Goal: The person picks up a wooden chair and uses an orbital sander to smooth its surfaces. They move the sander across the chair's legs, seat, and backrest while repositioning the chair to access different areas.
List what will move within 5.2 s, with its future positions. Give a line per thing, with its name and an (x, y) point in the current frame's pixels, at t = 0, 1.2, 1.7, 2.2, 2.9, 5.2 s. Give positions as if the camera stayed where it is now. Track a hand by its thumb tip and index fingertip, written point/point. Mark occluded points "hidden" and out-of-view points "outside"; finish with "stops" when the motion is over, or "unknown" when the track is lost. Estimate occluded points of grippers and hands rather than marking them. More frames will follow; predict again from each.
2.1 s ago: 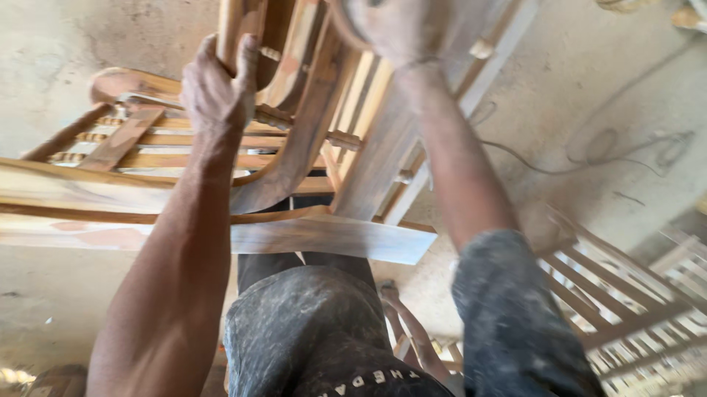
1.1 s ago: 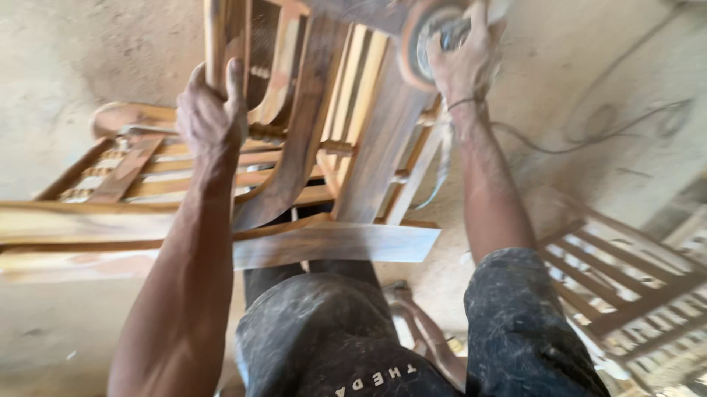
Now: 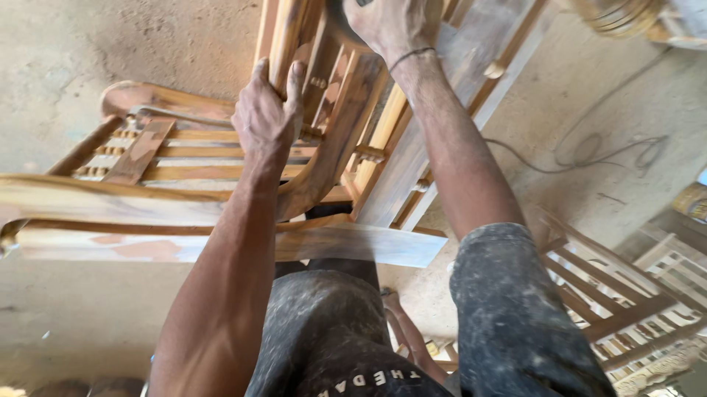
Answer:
orbital sander with orange disc: (367, 13) (334, 154) (329, 155) (419, 30) (316, 175) hidden
left hand: (307, 37)/(253, 37) (280, 142)/(230, 96) (261, 201)/(230, 172) (261, 198)/(235, 172) (247, 194)/(234, 171) (245, 202)/(234, 177)
right hand: outside (328, 161)/(338, 126) (326, 162)/(329, 143) (409, 16)/outside (307, 195)/(310, 172) unknown

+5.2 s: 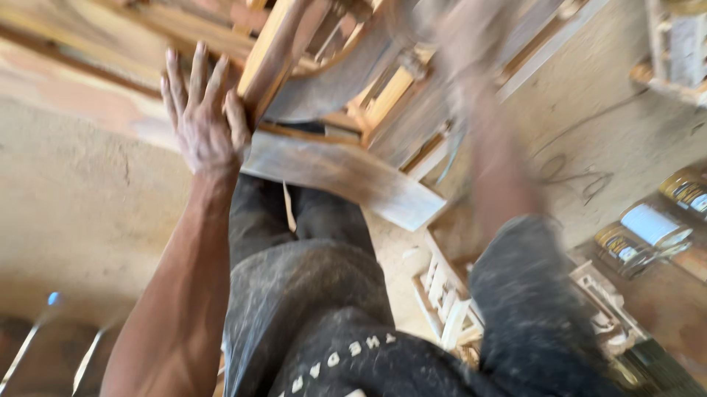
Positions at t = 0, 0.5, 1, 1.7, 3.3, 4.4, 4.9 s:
orbital sander with orange disc: hidden (326, 99) outside outside (577, 1) (318, 178) (275, 181)
left hand: (236, 86)/(227, 49) (234, 88)/(225, 53) (236, 89)/(225, 51) (230, 72)/(225, 36) (219, 88)/(213, 60) (190, 92)/(189, 54) (216, 99)/(221, 47)

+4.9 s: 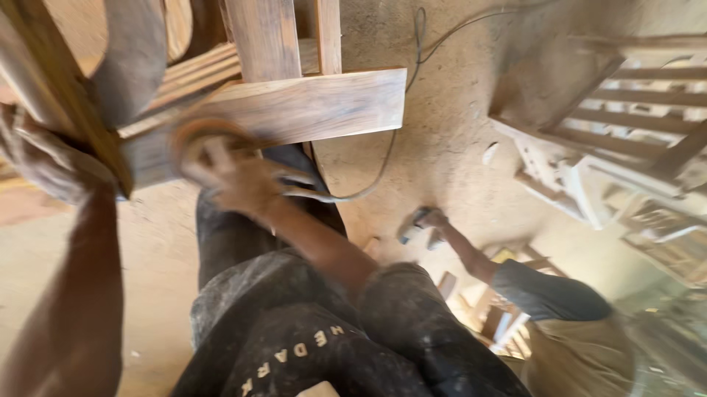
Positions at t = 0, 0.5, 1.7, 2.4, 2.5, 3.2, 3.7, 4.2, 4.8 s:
orbital sander with orange disc: (213, 154) (373, 94) (206, 83) (113, 182) (82, 171) (71, 158) (73, 152) outside (103, 187)
left hand: outside/(11, 58) (11, 73)/(1, 58) (254, 280)/(257, 275) (14, 381)/(18, 365) outside outside/(25, 380) outside outside outside
right hand: (207, 169)/(200, 156) (351, 84)/(385, 52) (208, 104)/(173, 61) (113, 192)/(95, 165) (75, 182)/(55, 154) (38, 141)/(65, 109) (36, 141)/(60, 105) outside (84, 166)/(122, 144)

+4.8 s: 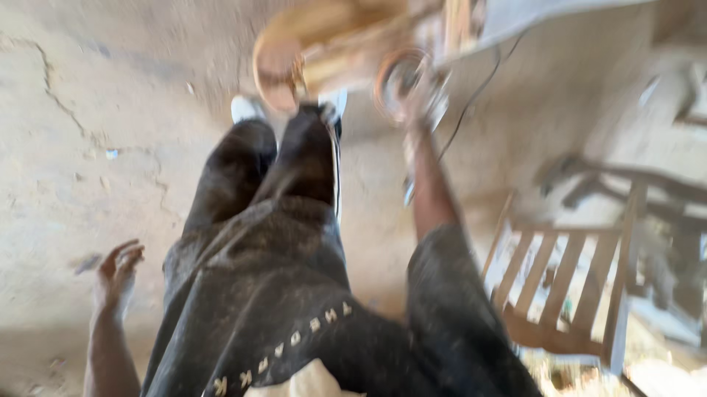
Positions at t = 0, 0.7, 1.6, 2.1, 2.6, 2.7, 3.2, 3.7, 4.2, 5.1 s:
orbital sander with orange disc: (407, 82) (380, 26) (317, 64) (344, 81) (315, 84) (292, 102) (397, 46) outside outside outside
left hand: (145, 242)/(141, 232) (145, 298)/(145, 288) (138, 247)/(135, 238) (149, 256)/(151, 247) (159, 261)/(163, 251) (161, 255)/(166, 247) (167, 230)/(166, 222) (203, 251)/(203, 243) (210, 247)/(209, 241) (122, 235)/(122, 229)
right hand: (401, 60)/(435, 36) (374, 12)/(387, 3) (310, 60)/(325, 30) (337, 66)/(357, 45) (295, 86)/(313, 70) (277, 109)/(282, 85) (385, 36)/(410, 19) outside outside outside

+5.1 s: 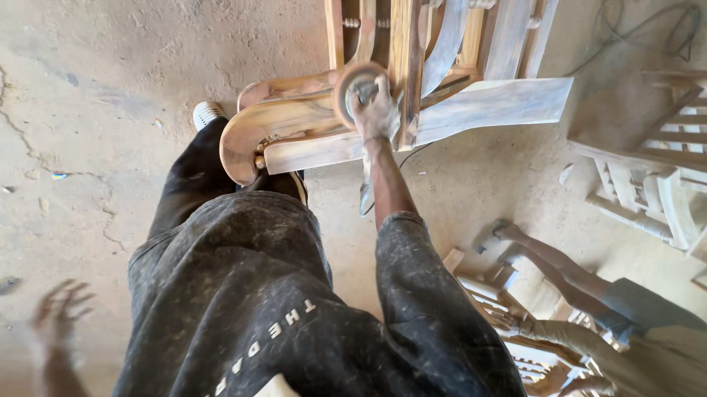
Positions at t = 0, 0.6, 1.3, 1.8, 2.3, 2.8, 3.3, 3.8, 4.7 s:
orbital sander with orange disc: (363, 94) (303, 96) (240, 129) (363, 104) (251, 125) (275, 124) (271, 175) (271, 105) (279, 159)
left hand: (69, 281)/(69, 273) (163, 330)/(165, 322) (16, 281)/(13, 272) (70, 320)/(75, 311) (61, 297)/(63, 284) (83, 295)/(88, 285) (86, 294)/(88, 286) (103, 298)/(109, 288) (90, 277)/(93, 265)
right hand: (352, 80)/(379, 67) (287, 102)/(301, 78) (228, 139)/(233, 120) (353, 85)/(377, 76) (244, 138)/(248, 113) (270, 137)/(278, 111) (263, 187)/(266, 168) (261, 108)/(273, 90) (275, 169)/(272, 146)

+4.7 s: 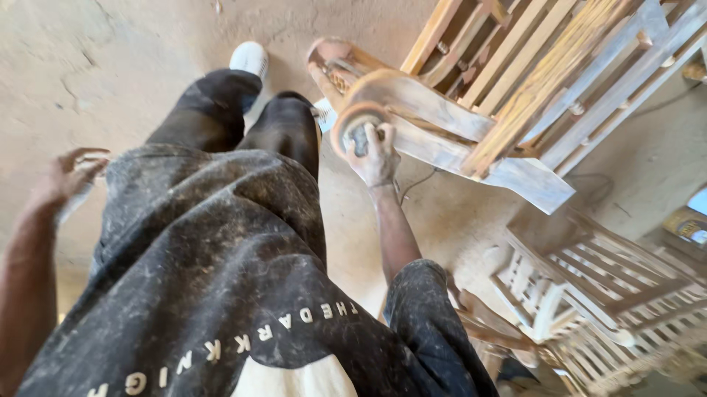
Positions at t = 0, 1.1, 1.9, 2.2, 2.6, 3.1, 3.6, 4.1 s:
orbital sander with orange disc: (362, 133) (396, 66) (465, 110) (402, 75) (346, 128) (385, 79) (418, 113) (362, 142)
left hand: (132, 141)/(131, 128) (109, 151)/(108, 135) (131, 164)/(129, 151) (166, 158)/(160, 144) (149, 180)/(147, 170) (92, 156)/(84, 142) (86, 149)/(90, 133) (98, 133)/(101, 119)
right hand: (350, 139)/(366, 120) (393, 50)/(404, 40) (462, 96)/(479, 90) (392, 61)/(406, 54) (328, 133)/(343, 113) (370, 56)/(395, 46) (419, 85)/(442, 89) (357, 127)/(388, 122)

